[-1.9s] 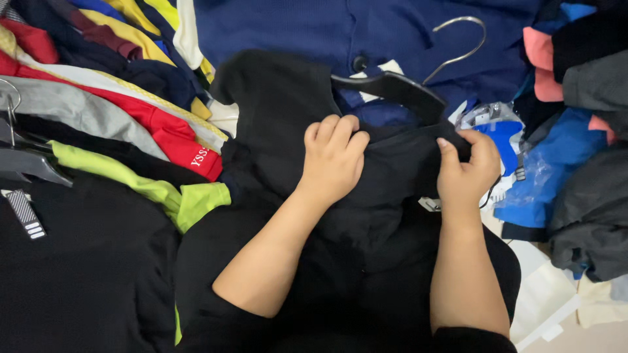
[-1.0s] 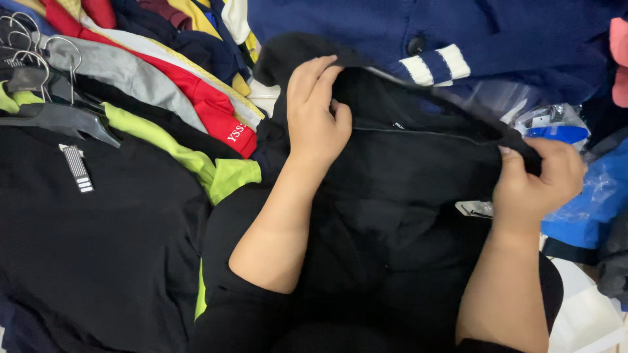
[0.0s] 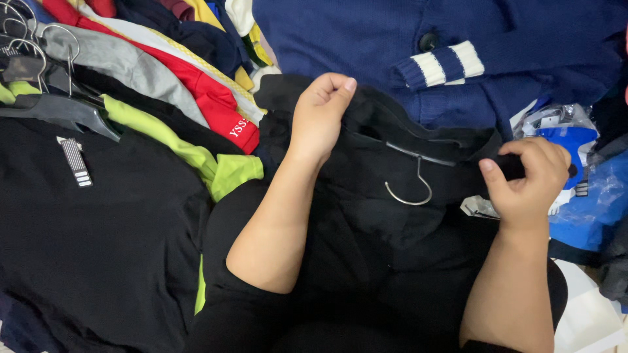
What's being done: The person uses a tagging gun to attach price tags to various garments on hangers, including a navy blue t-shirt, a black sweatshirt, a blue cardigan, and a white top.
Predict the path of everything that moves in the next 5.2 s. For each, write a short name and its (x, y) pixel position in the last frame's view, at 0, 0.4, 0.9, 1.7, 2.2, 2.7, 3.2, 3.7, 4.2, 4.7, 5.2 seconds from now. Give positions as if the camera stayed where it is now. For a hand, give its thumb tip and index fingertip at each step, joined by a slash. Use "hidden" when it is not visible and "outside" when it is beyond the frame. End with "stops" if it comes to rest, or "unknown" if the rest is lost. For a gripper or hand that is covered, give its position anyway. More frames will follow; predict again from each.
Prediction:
black t-shirt: (383, 201) (377, 202) (379, 204) (399, 197) (403, 197) (392, 223) (400, 222) (398, 219) (373, 204) (368, 201) (379, 206)
black hanger with metal hook: (420, 156) (411, 167) (419, 158) (433, 137) (446, 134) (407, 196) (409, 192) (411, 191) (412, 192) (408, 193) (414, 193)
striped price tag with white back: hidden hidden hidden hidden hidden hidden hidden hidden outside (411, 146) (406, 141)
left hand: (352, 87)/(356, 95) (369, 99)/(381, 82) (394, 131)/(391, 92) (354, 112)/(359, 100) (381, 119)/(381, 96) (390, 144)/(397, 135) (395, 148)/(403, 137) (398, 145)/(406, 135) (409, 155)/(416, 139) (418, 151)/(417, 149) (413, 144)/(415, 147)
right hand: (484, 163)/(501, 163) (461, 154)/(491, 156) (491, 165)/(496, 158) (523, 160)/(508, 164) (520, 177)/(516, 171) outside (583, 201)/(574, 200) (580, 201)/(579, 207) outside (417, 192)/(426, 186) (542, 166)/(573, 170)

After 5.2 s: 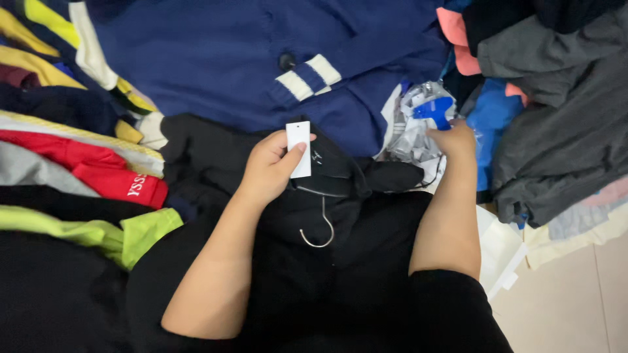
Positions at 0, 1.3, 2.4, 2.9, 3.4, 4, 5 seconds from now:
black t-shirt: (294, 216) (269, 220) (271, 221) stops
striped price tag with white back: (298, 149) (280, 154) (318, 177) (307, 173) (310, 172) (306, 172) (304, 171)
blue tagging gun: (435, 111) (337, 146) (354, 164) (342, 158) stops
left hand: (305, 151)/(308, 152) (276, 136)/(285, 160) (305, 157)/(299, 138) (298, 149)/(291, 125) (300, 149)/(292, 126) stops
right hand: (426, 134)/(449, 130) (318, 177)/(338, 165) (377, 174)/(331, 151) (366, 164)/(314, 149) stops

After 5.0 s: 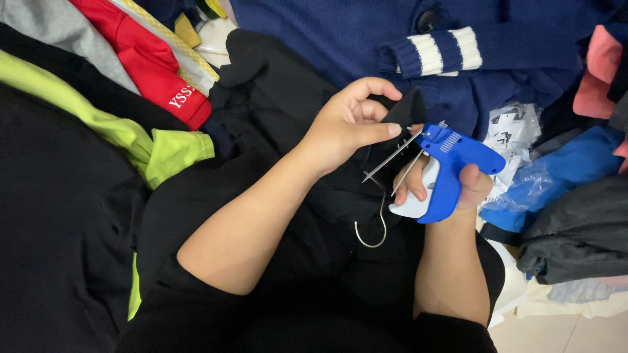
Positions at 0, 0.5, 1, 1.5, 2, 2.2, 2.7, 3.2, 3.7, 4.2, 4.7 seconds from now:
left hand: (399, 136)/(399, 99) (400, 135)/(401, 103) (396, 130)/(398, 104) (395, 132)/(397, 104) (394, 135)/(398, 106) (394, 138)/(399, 108) (393, 138)/(399, 108) (398, 143)/(399, 101) (399, 141)/(395, 98) (397, 131)/(386, 102) (390, 117)/(377, 99)

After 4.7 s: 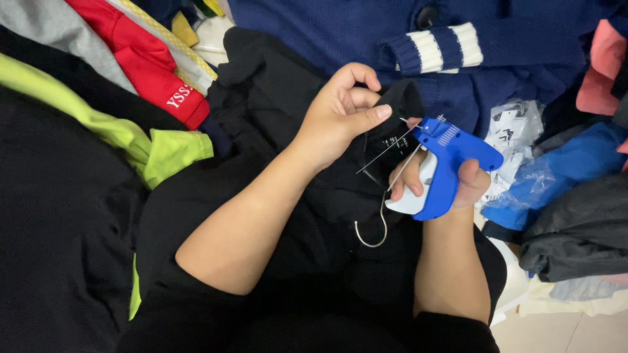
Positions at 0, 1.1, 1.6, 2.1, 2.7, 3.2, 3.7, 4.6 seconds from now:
blue tagging gun: (448, 157) (449, 156) (449, 157) (448, 159) (446, 157) (442, 159) (439, 158) (435, 160)
left hand: (389, 115)/(375, 97) (392, 120)/(382, 94) (393, 122)/(384, 96) (394, 128)/(392, 105) (401, 134)/(409, 117) (397, 138)/(408, 121) (399, 135)/(406, 114) (403, 149)/(402, 132)
right hand: (473, 171)/(414, 129) (475, 170)/(414, 128) (474, 171)/(413, 129) (471, 176)/(404, 136) (475, 169)/(402, 134) (465, 171)/(395, 146) (460, 169)/(390, 169) (458, 179)/(390, 138)

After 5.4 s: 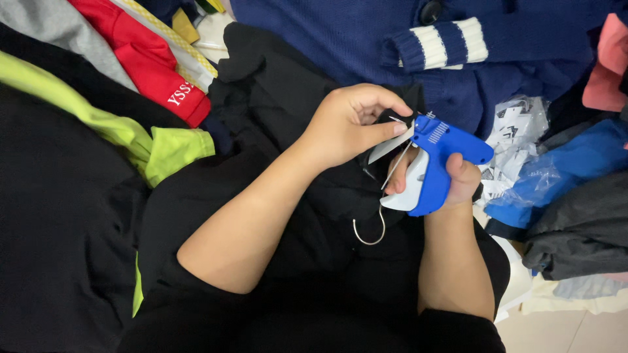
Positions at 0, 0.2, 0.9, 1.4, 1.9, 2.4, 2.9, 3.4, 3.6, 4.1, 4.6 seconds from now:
black t-shirt: (334, 201) (334, 201) (364, 197) (355, 204) (350, 199) (363, 210) (345, 263) (323, 317) (305, 336) (321, 272) outside
black hanger with metal hook: (380, 183) (380, 183) (380, 183) (380, 183) (380, 183) (380, 183) (383, 190) (362, 221) (346, 221) hidden hidden
striped price tag with white back: (391, 145) (388, 146) (394, 145) (394, 145) (393, 135) (393, 135) (360, 142) (347, 245) (306, 267) hidden hidden
blue tagging gun: (441, 154) (440, 153) (445, 153) (440, 154) (492, 151) (586, 164) (521, 158) stops
left hand: (407, 134)/(410, 114) (406, 134)/(412, 114) (416, 120)/(416, 125) (413, 115)/(409, 123) (383, 104)/(384, 108) (367, 101)/(371, 92) (312, 177)/(316, 161) (234, 265)/(236, 274) (167, 308)/(95, 336) (194, 233)/(102, 150) outside
right hand: (454, 167)/(391, 146) (461, 160)/(400, 167) (476, 151)/(404, 172) (474, 147)/(402, 166) (533, 151)/(470, 117) (580, 154)/(586, 151) (519, 188)/(525, 187) (434, 243)/(447, 230) (450, 266)/(467, 258) outside (475, 160)/(461, 152)

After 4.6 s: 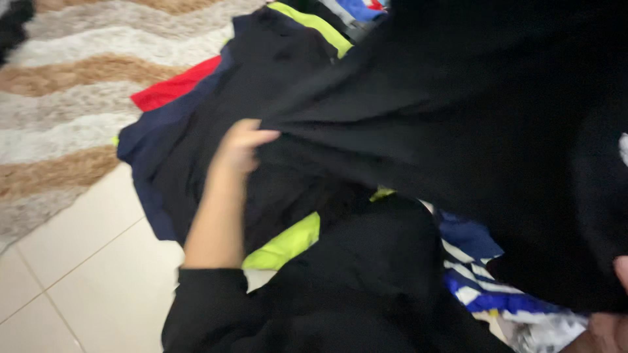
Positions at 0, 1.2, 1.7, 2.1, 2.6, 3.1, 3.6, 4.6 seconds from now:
black t-shirt: (471, 118) (239, 138) (240, 132) (234, 132) (229, 134) (236, 135) (245, 132) (255, 124)
black hanger with metal hook: hidden (351, 85) (354, 72) (350, 78) stops
left hand: (273, 141)/(263, 126) (377, 151)/(348, 134) (368, 132)/(357, 125) (353, 133)/(342, 119) (357, 127)/(345, 117) (369, 149)/(349, 134) (389, 167)/(376, 156) (461, 260)/(445, 240)
right hand: (589, 279)/(584, 270) (443, 316)/(450, 308) (441, 303)/(445, 298) (441, 301)/(445, 297) (441, 302)/(444, 299) (442, 302)/(447, 299) (437, 310)/(441, 302) (489, 329)/(486, 327)

